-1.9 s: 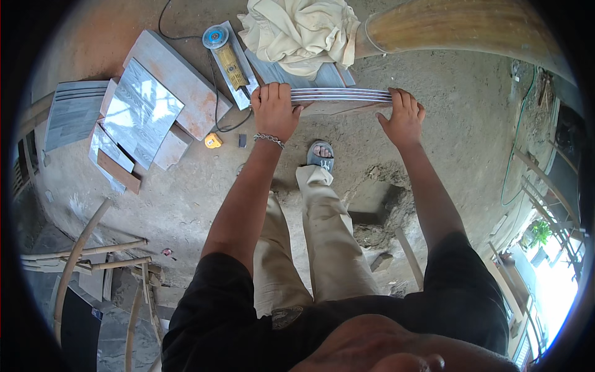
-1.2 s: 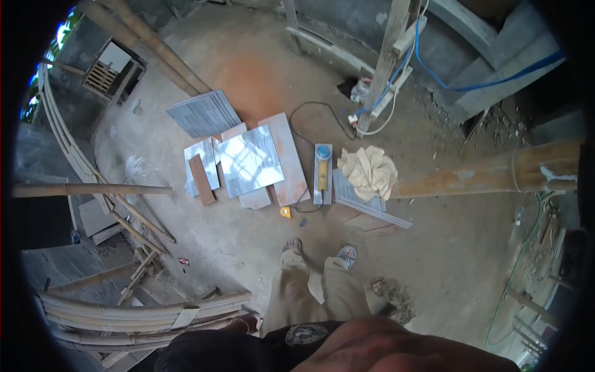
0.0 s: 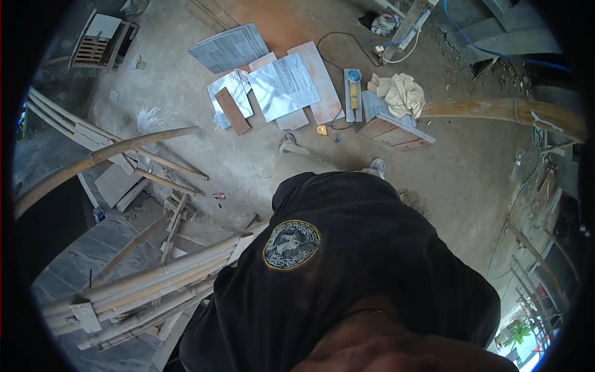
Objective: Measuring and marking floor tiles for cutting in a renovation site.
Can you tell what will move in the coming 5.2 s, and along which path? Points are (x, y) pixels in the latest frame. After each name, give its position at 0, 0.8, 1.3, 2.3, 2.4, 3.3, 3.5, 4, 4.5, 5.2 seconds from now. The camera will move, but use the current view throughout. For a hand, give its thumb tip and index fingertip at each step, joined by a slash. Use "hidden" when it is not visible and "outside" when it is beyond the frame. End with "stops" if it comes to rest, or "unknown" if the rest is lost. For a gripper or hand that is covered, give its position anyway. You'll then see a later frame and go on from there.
grey wood-grain floor tile: (284, 86) (284, 86) (284, 86) (284, 86) (284, 86) (288, 86) (282, 82) (233, 59) (233, 47) (223, 53)
left hand: (252, 215)/(250, 211) (206, 216)/(206, 216) (205, 199)/(205, 200) (255, 203)/(255, 207) (264, 169)/(266, 172) (285, 64)/(276, 55) (283, 67)/(272, 58) (235, 54)/(225, 45) (212, 44)/(206, 36) (217, 42)/(209, 32)
right hand: (416, 238)/(418, 237) (357, 252)/(362, 252) (309, 218)/(316, 215) (322, 193)/(327, 197) (322, 174)/(326, 180) (313, 113)/(321, 114) (322, 109)/(329, 113) (337, 120)/(343, 126) (340, 180)/(343, 173) (315, 155)/(318, 154)

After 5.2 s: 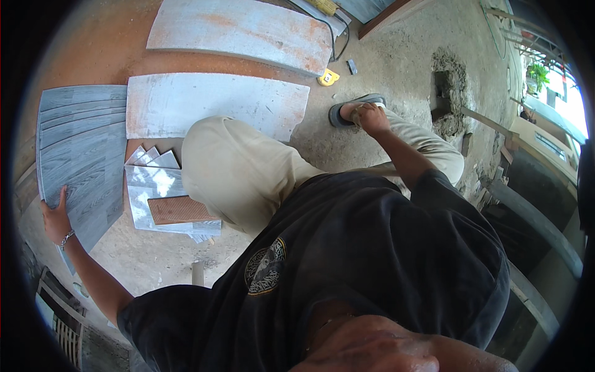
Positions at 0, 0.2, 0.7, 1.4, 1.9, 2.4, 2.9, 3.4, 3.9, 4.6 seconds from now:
left hand: (63, 191)/(45, 202) (62, 189)/(44, 201) (63, 191)/(44, 200) (64, 187)/(46, 200) (63, 187)/(44, 200) (65, 185)/(46, 191) (222, 162)/(207, 148) (240, 124)/(228, 113) (232, 142)/(222, 133) (227, 142)/(220, 135)
right hand: (360, 117)/(359, 111) (362, 125)/(361, 123) (369, 118)/(372, 114) (358, 114)/(360, 111) (374, 47)/(376, 51) (411, 14)/(419, 2) outside outside outside outside

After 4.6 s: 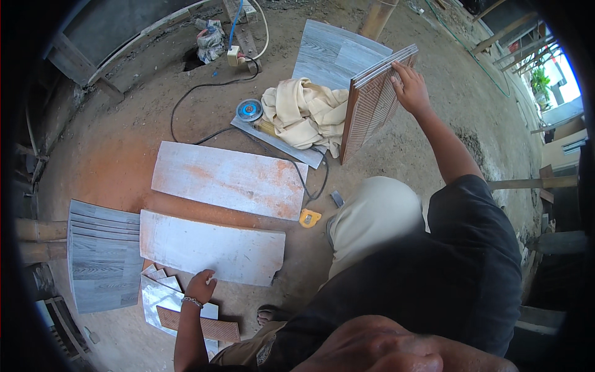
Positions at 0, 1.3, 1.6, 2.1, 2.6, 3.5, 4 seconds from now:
grey wood-grain floor tile: (377, 104) (468, 119) (524, 71) (168, 118) (188, 235) (193, 233) (193, 233)
cream cloth rag: (305, 113) (305, 113) (305, 113) (305, 113) (305, 113) (301, 110) (230, 185)
left hand: (216, 280)/(212, 273) (172, 278)/(170, 275) (176, 270)/(174, 266) (183, 267)/(182, 265) (183, 291)/(184, 290) (190, 297)/(186, 298) (208, 264)/(170, 233)
right hand: (394, 78)/(394, 63) (491, 86)/(488, 73) unknown

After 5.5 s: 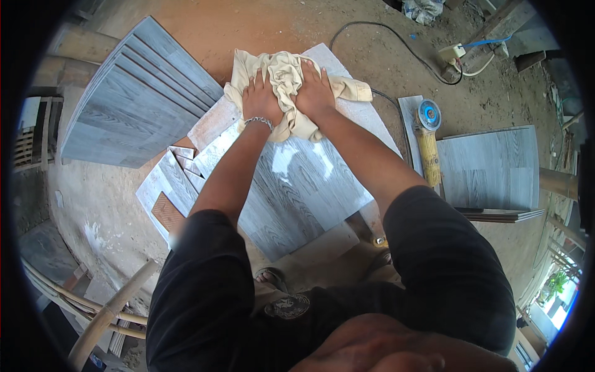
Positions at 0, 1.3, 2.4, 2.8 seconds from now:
cream cloth rag: (284, 91) (289, 217) (241, 160) (275, 211)
left hand: (285, 94)/(268, 70) (264, 220)/(262, 189) (243, 171)/(211, 157) (243, 202)/(248, 186)
right hand: (290, 94)/(297, 68) (309, 223)/(302, 199) (241, 166)/(238, 137) (258, 187)/(270, 161)

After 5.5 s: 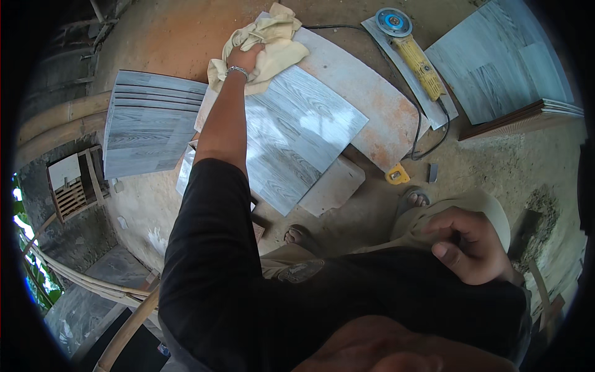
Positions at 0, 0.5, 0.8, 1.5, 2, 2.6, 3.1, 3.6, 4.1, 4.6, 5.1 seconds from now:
cream cloth rag: (260, 51) (296, 197) (227, 139) (229, 156) (185, 141) (314, 133) (306, 124) (300, 116) (260, 117) (281, 129) (284, 135)
left hand: (275, 54)/(259, 53) (298, 205)/(286, 196) (222, 138)/(220, 145) (226, 157)/(223, 158) (203, 151)/(194, 137) (299, 112)/(294, 104) (279, 126)/(278, 108) (312, 149)/(312, 106) (258, 115)/(242, 105) (287, 156)/(283, 136) (304, 147)/(297, 133)
right hand: (434, 252)/(430, 233) (436, 246)/(430, 223) (443, 250)/(437, 226) (449, 275)/(441, 248) (445, 280)/(438, 264) (447, 285)/(443, 266) (454, 290)/(450, 271) (452, 291)/(446, 270) (452, 290)/(446, 269) (450, 287)/(443, 267) (445, 284)/(440, 263)

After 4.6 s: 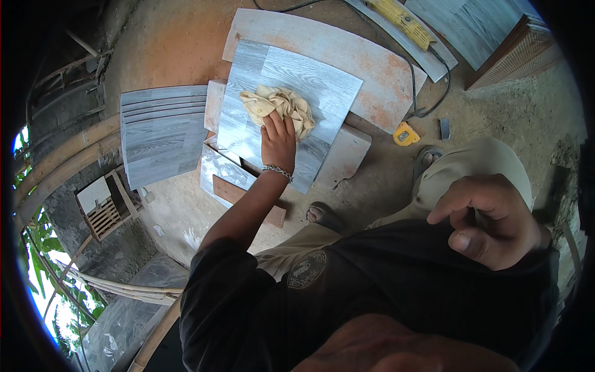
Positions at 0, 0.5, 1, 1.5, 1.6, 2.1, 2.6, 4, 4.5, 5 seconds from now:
cream cloth rag: (279, 110) (282, 115) (283, 130) (214, 147) (214, 139) (243, 50) (349, 99) (288, 99) (218, 135) (247, 156)
left hand: (291, 135)/(282, 116) (304, 122)/(294, 110) (293, 124)/(275, 118) (205, 136)/(204, 145) (215, 128)/(207, 136) (263, 38)/(251, 35) (379, 100)/(377, 92) (300, 97)/(290, 89) (218, 127)/(207, 132) (254, 151)/(242, 156)
right hand: (447, 248)/(438, 222) (441, 244)/(434, 217) (433, 241)/(426, 214) (455, 190)/(442, 175) (463, 183)/(448, 167) (450, 182)/(438, 169) (399, 201)/(393, 181) (421, 222)/(411, 191) (442, 236)/(433, 199) (468, 242)/(447, 198)

